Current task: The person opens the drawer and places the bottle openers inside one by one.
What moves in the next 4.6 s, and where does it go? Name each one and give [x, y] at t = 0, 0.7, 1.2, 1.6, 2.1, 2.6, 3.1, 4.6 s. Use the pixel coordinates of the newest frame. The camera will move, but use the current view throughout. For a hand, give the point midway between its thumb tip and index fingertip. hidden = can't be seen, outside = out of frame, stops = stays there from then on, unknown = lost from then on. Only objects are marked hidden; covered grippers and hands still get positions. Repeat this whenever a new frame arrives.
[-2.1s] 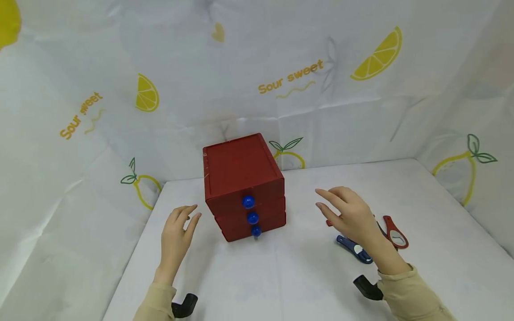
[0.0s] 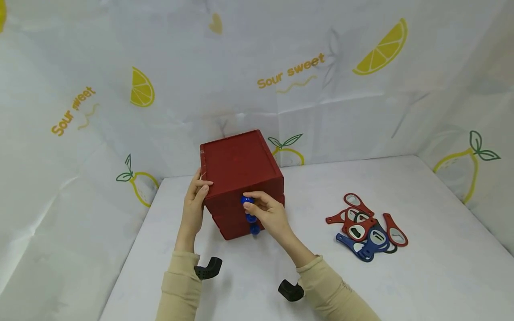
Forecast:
red drawer with blue knob: [245, 197] [246, 201] [248, 207] [249, 210] [249, 210] [250, 208] stops
right hand: [250, 201] [253, 207] [256, 218] [258, 223] [259, 225] [260, 225] [264, 220] [264, 219]

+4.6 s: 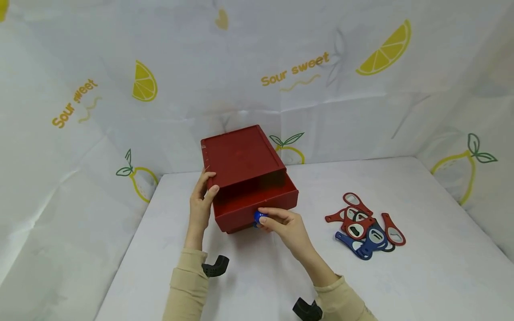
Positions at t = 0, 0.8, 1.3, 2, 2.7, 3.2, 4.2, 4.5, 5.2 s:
red drawer with blue knob: [255, 202] [259, 213] stops
right hand: [266, 216] [272, 239] [272, 244] [275, 242] [304, 235] [340, 231] [386, 237] [385, 237] [383, 242]

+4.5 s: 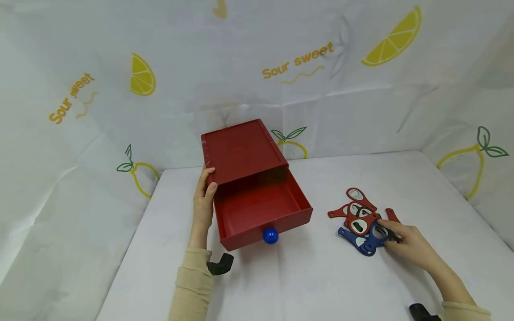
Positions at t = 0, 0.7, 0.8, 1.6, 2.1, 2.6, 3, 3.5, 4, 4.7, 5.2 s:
blue bottle opener: [376, 236] [373, 235] [373, 236] [369, 211] [348, 192] [320, 184] [290, 180] [260, 186] [244, 197] [245, 210] [245, 208]
right hand: [389, 233] [387, 239] [387, 240] [381, 215] [361, 197] [334, 187] [305, 184] [273, 188] [256, 199] [258, 212] [256, 208]

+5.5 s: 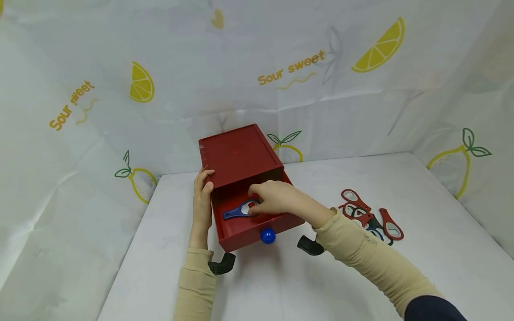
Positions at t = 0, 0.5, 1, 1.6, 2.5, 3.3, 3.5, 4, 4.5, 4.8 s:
red bottle opener: [364, 219] [364, 219] [364, 219] [364, 219] [355, 222] [353, 216] [353, 216] [351, 201] [335, 184] [315, 180]
right hand: [254, 207] [259, 199] [284, 186] [328, 191] [370, 212] [374, 222] [375, 222] [374, 209] [362, 193] [340, 188]

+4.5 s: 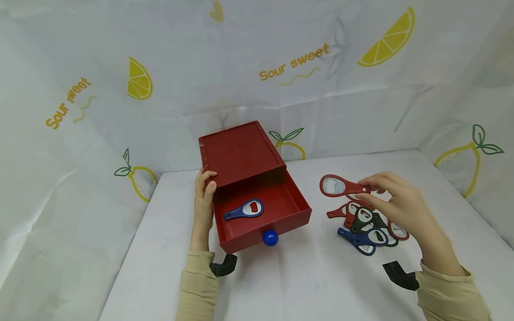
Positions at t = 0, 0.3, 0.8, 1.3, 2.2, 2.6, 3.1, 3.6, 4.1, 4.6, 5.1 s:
red bottle opener: [341, 186] [320, 183] [279, 192] [259, 213] [247, 223] [246, 225] stops
right hand: [368, 194] [345, 189] [303, 192] [277, 207] [265, 216] [267, 216] [266, 217] [264, 216] [263, 208] [271, 189] [305, 176]

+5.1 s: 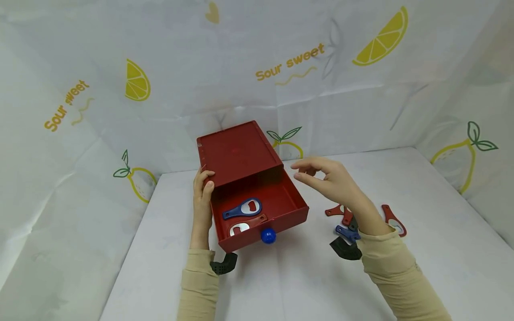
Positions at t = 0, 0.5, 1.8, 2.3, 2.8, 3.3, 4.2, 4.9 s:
blue bottle opener: [372, 233] [372, 233] [360, 236] [361, 236] [362, 229] [356, 224] [335, 194] [291, 188]
right hand: [302, 174] [338, 188] [359, 240] [362, 242] [361, 232] [359, 219] [359, 178] [310, 182]

